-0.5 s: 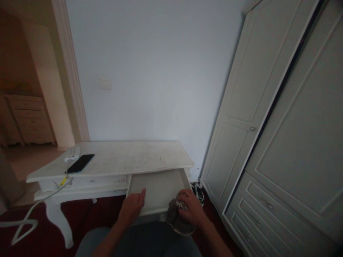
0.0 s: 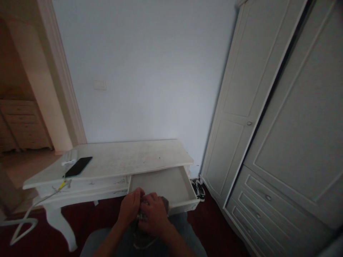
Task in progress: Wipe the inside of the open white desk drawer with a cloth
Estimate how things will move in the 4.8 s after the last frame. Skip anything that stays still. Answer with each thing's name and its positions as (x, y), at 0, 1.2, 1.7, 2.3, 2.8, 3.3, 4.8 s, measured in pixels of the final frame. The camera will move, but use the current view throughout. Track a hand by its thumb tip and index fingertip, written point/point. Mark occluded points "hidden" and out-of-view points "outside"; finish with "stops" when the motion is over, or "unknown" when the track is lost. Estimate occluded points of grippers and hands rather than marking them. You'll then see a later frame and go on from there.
grey-brown cloth with patterned trim: (148, 217) (182, 175) (181, 178) (180, 178) (179, 181) (180, 183) hidden
left hand: (139, 189)/(145, 197) (166, 221)/(170, 217) unknown
right hand: (135, 226)/(135, 208) (186, 166)/(187, 166) (184, 168)/(185, 166) (182, 169)/(184, 166) (181, 170)/(183, 167) (183, 176)/(182, 169) unknown

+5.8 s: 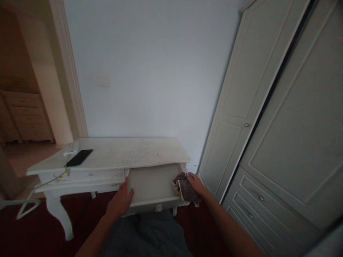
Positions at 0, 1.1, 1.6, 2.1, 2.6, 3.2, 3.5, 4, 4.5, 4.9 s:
grey-brown cloth with patterned trim: (185, 188) (139, 198) (152, 199) (141, 193) (132, 196) (126, 183) (123, 193) (126, 190) (144, 205) (141, 198)
right hand: (187, 176)/(184, 176) (133, 214)/(132, 195) (149, 209)/(148, 192) (130, 214)/(138, 175) (157, 207)/(158, 196) (155, 206)/(158, 200) (155, 206)/(158, 200) (155, 209)/(159, 200) (128, 219)/(134, 188) (129, 211)/(138, 180)

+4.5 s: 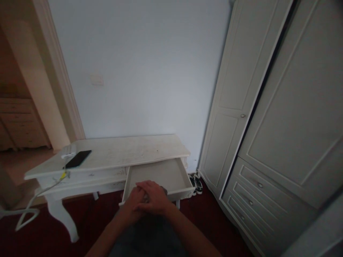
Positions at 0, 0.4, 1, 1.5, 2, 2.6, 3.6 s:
grey-brown cloth with patterned trim: (146, 198) (144, 193) (145, 199) (168, 194) (149, 198) (170, 194) (169, 194)
left hand: (150, 205)/(152, 188) (144, 192)/(146, 184) (139, 178)/(141, 182) (142, 184)/(140, 191) stops
right hand: (132, 213)/(136, 183) (132, 205)/(139, 175) (136, 210)/(141, 192) (165, 201)/(171, 186) (140, 208)/(147, 190) (167, 200)/(172, 186) (167, 200)/(172, 187)

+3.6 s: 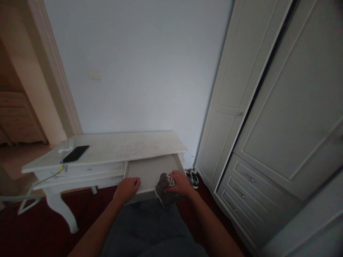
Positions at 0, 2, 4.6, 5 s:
grey-brown cloth with patterned trim: (166, 188) (191, 180) (178, 164) (178, 165)
right hand: (163, 194)/(169, 181) (185, 176)/(188, 173) (176, 156)/(178, 153) (177, 159)/(177, 154)

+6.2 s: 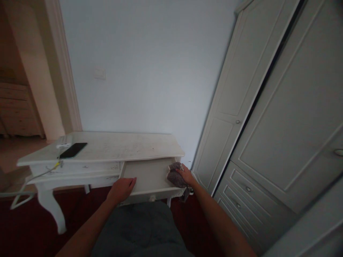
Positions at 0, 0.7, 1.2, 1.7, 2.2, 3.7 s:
grey-brown cloth with patterned trim: (177, 176) (178, 177) (178, 178) (178, 185) (145, 190) (180, 181)
right hand: (176, 169)/(175, 165) (176, 169)/(175, 166) (176, 171)/(176, 168) (177, 179)/(180, 176) (141, 192)/(144, 184) (183, 178)/(183, 171)

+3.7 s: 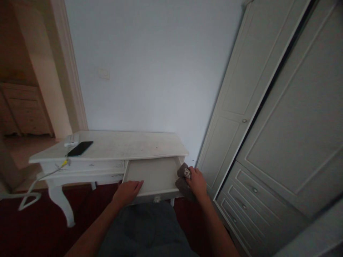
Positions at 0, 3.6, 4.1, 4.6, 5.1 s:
grey-brown cloth with patterned trim: (184, 181) (188, 178) (182, 172) (182, 172) (186, 162)
right hand: (188, 178)/(188, 171) (182, 168)/(185, 169) (177, 164)/(183, 163) (178, 163)/(184, 164) (184, 155)/(184, 153)

